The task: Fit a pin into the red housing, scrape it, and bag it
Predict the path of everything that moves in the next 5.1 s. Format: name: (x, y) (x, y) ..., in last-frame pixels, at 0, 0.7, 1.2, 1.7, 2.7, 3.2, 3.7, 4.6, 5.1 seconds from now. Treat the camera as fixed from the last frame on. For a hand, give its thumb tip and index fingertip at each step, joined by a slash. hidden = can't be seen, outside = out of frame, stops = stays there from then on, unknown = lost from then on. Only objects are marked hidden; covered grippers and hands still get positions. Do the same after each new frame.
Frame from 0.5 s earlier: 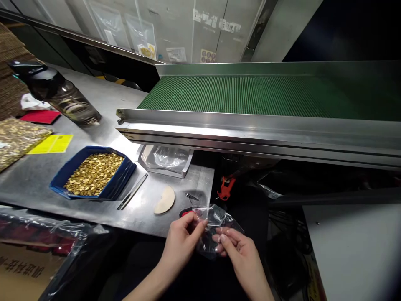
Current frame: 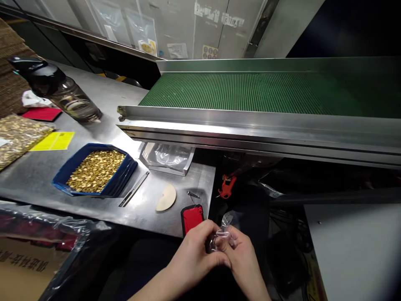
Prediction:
clear plastic bag: (224, 233) (191, 242) (159, 264) (180, 244) (198, 228) (197, 226) (202, 227) (205, 239) (197, 245)
red housing with black trim: (192, 219) (192, 219) (192, 219) (212, 224) (206, 246) (203, 242) (202, 237) (204, 242) (194, 241)
left hand: (226, 253)/(218, 242) (175, 236)/(171, 242) (154, 244)/(147, 251) (170, 233)/(162, 246) (191, 242)/(190, 250) (196, 239)/(196, 246) (202, 256)/(204, 266) (195, 242)/(195, 250) (186, 234)/(190, 239)
right hand: (215, 235)/(218, 243) (203, 232)/(203, 239) (202, 242)/(198, 247) (218, 240)/(217, 233) (208, 263)/(208, 265) (204, 259)/(203, 260) (212, 256)/(209, 245) (207, 246)/(205, 249) (208, 269)/(205, 252)

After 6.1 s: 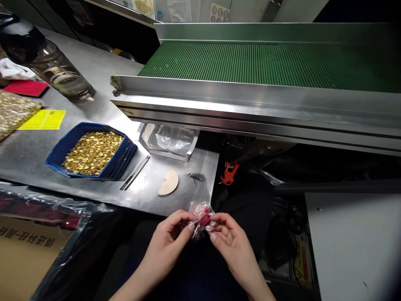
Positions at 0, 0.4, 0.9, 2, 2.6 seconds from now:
clear plastic bag: (202, 221) (204, 215) (192, 256) (205, 268) (212, 263)
red housing with black trim: (203, 220) (205, 216) (192, 258) (205, 269) (211, 263)
left hand: (196, 223)/(199, 223) (202, 239)/(205, 227) (194, 241)/(210, 225) (199, 232)/(200, 236) outside/(204, 222)
right hand: (210, 233)/(211, 220) (208, 235)/(199, 228) (210, 230)/(204, 232) (202, 265)/(201, 268) (209, 236)/(202, 232)

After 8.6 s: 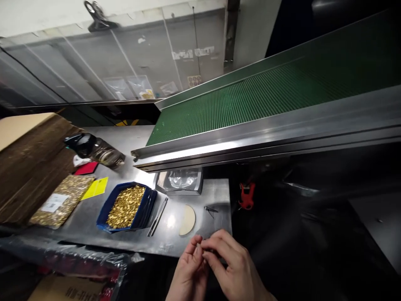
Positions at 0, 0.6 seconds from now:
left hand: (205, 247)/(199, 237) (211, 249)/(207, 247)
right hand: (208, 252)/(200, 249) (221, 243)/(219, 245)

